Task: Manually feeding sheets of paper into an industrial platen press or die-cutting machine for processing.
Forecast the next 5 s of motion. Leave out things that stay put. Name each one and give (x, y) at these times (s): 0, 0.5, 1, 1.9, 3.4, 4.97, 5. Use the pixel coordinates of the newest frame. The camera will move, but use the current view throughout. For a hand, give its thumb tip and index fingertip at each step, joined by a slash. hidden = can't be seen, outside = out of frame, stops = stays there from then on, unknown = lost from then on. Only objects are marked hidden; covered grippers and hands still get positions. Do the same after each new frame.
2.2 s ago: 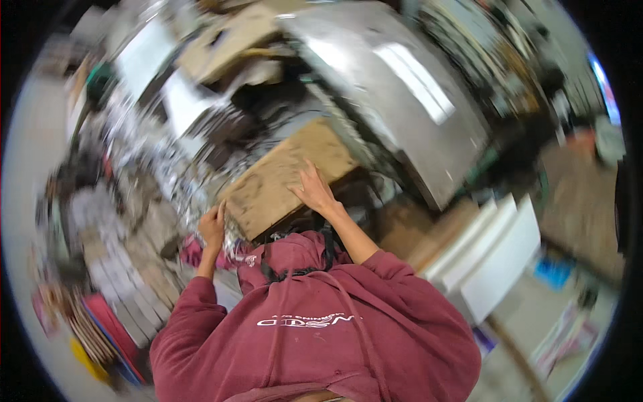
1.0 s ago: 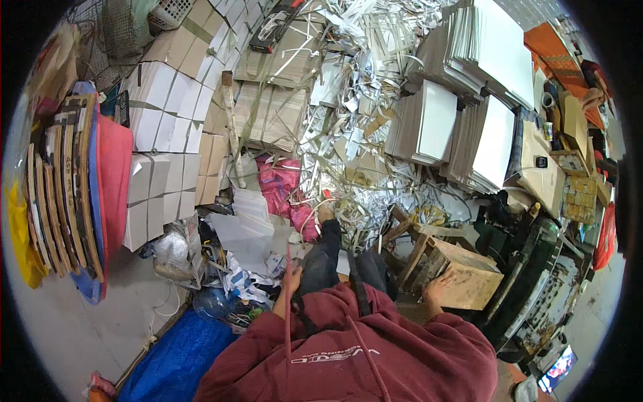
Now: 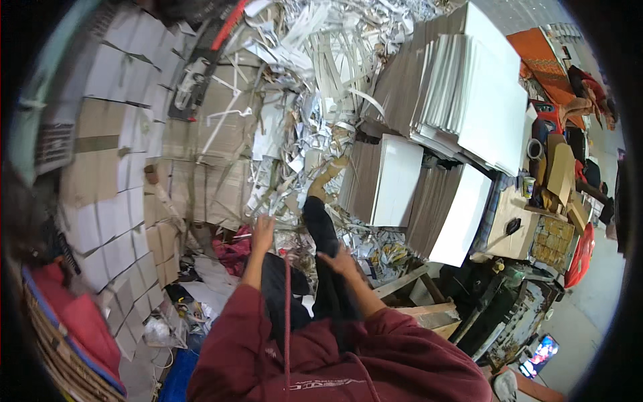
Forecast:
thick stack of white paper: (269, 131) (269, 131) (273, 130) (265, 169) outside (401, 395) (404, 392)
left hand: (274, 218)/(266, 214) (271, 155)/(274, 162) (266, 149)/(271, 149) (271, 183)/(249, 189) (342, 393)/(340, 377) (414, 368)/(405, 354) (414, 366)/(405, 353)
right hand: (321, 256)/(341, 241) (311, 245)/(324, 223) (320, 235)/(331, 212) (335, 238)/(342, 232) (369, 396)/(363, 384) (403, 400)/(402, 390) (406, 397)/(405, 387)

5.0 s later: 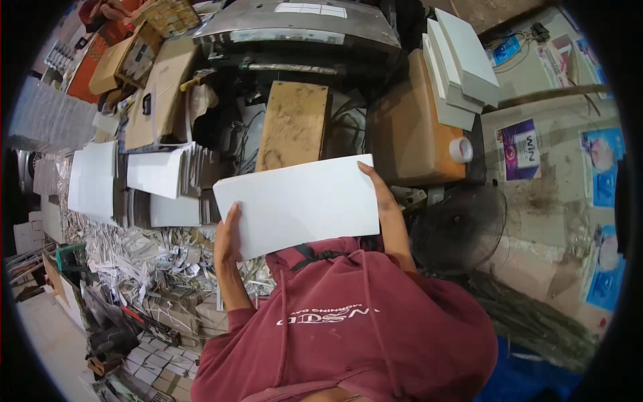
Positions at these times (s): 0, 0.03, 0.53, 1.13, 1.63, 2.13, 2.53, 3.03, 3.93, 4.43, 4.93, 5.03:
thick stack of white paper: (298, 204) (300, 197) (347, 43) (353, 9) (352, 9) (347, 13) (348, 7) outside outside outside outside outside
left hand: (232, 209)/(243, 208) (238, 203)/(248, 205) (272, 58)/(261, 69) (316, 1)/outside outside outside outside outside outside outside outside (298, 0)/outside
right hand: (361, 168)/(342, 172) (361, 159)/(342, 164) (410, 25)/(396, 25) (420, 5)/(392, 3) outside outside outside/(392, 1) outside outside (385, 33)/(384, 30) (407, 13)/outside (399, 13)/outside

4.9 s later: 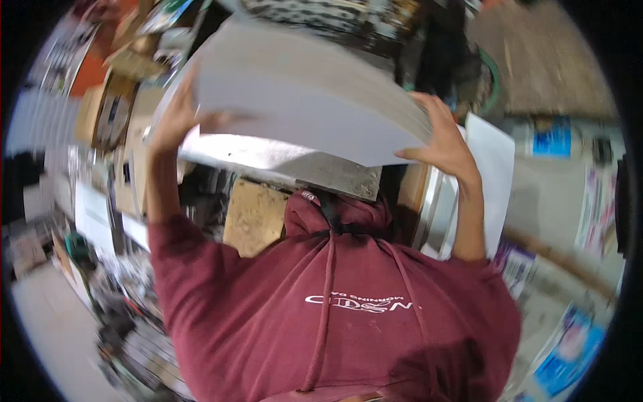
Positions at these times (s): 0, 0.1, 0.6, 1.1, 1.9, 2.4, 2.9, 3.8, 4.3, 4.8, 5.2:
thick stack of white paper: (301, 100) (295, 117) (295, 132) (292, 127) (399, 67) (493, 197) (477, 195) (475, 197) (489, 200) (490, 193) (490, 193)
left hand: (225, 114)/(220, 76) (222, 139)/(217, 113) (223, 161)/(214, 143) (233, 166)/(230, 155) outside/(290, 1) (510, 115)/(500, 117) (496, 117)/(488, 121) (461, 201)/(454, 177) (443, 234)/(433, 203) (261, 255)/(241, 245) (264, 259)/(244, 248)
right hand: (402, 152)/(410, 98) (389, 149)/(393, 95) (376, 154)/(398, 105) (385, 149)/(396, 98) (527, 143)/(518, 140) (519, 281)/(502, 277) (501, 277)/(483, 276) (517, 262)/(515, 262) (521, 256)/(521, 250) (329, 234)/(332, 214) (270, 178)/(278, 161)

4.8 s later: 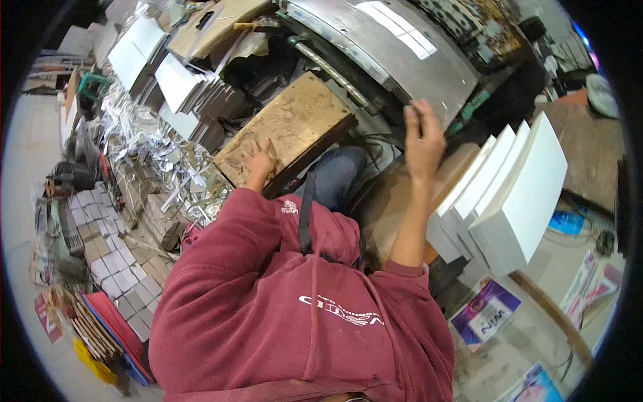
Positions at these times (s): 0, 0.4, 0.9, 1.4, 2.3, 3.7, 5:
left hand: (278, 157)/(265, 136) (278, 164)/(267, 141) (291, 166)/(274, 141) (298, 148)/(278, 130) (376, 15)/outside (382, 24)/(393, 11) (364, 35)/(371, 30)
right hand: (413, 113)/(419, 106) (370, 62)/(381, 59) (355, 43)/(381, 40) (352, 46)/(365, 44) (365, 43)/(379, 48) (370, 49)/(385, 50) (506, 212)/(511, 226)

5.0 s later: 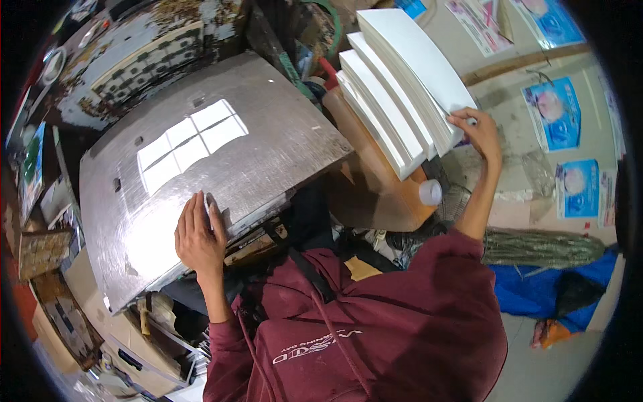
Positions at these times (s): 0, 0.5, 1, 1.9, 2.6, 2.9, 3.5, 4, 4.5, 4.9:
white paper sheet: (422, 58) (447, 71) (202, 146) (182, 151) (181, 151) (199, 172) (228, 212) (214, 172) (213, 170) (198, 147)
left hand: (210, 207)/(201, 193) (201, 236)/(186, 216) (153, 297)/(134, 300) (149, 283)/(131, 279) (149, 285)/(134, 282) (131, 320)/(131, 324) (154, 218)/(142, 224) (104, 234)/(90, 223) (159, 242)/(135, 229) (148, 197)/(122, 190)
right hand: (448, 122)/(455, 118) (493, 110)/(492, 101) (296, 120)/(284, 113) (253, 136)/(245, 126) (248, 147)/(237, 133) (276, 207)/(255, 183) (337, 185)/(326, 183) (352, 130)/(330, 108) (292, 148)/(290, 138) (255, 133)/(261, 116)

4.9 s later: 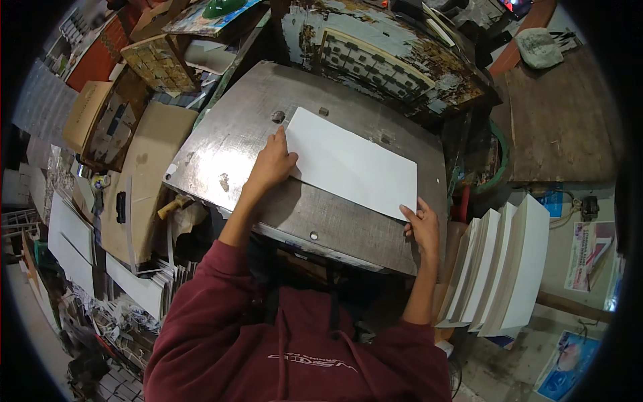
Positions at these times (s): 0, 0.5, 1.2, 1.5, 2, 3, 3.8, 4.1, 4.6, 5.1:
white paper sheet: (351, 164) (343, 155) (340, 156) (343, 154) (345, 156) (345, 156) (345, 156) (345, 156) hidden hidden
press lever with yellow handle: (169, 209) (169, 209) (165, 209) (170, 185) (172, 180) (171, 199) (174, 199) (178, 199) (174, 210) (176, 202)
left hand: (291, 155)/(279, 125) (264, 138)/(256, 109) (195, 206)/(179, 191) (189, 180)/(190, 177) (197, 178)/(190, 171) (193, 193)/(182, 187) (197, 194)/(187, 182) (199, 197)/(193, 181) (183, 207)/(173, 196) (187, 202)/(172, 189)
right hand: (401, 206)/(412, 197) (395, 209)/(410, 186) (389, 208)/(405, 184) (383, 226)/(406, 209) (432, 316)/(437, 313) (438, 318)/(446, 317) (427, 320)/(434, 320) (428, 317)/(433, 315) (512, 324)/(523, 324) (535, 314)/(531, 317)

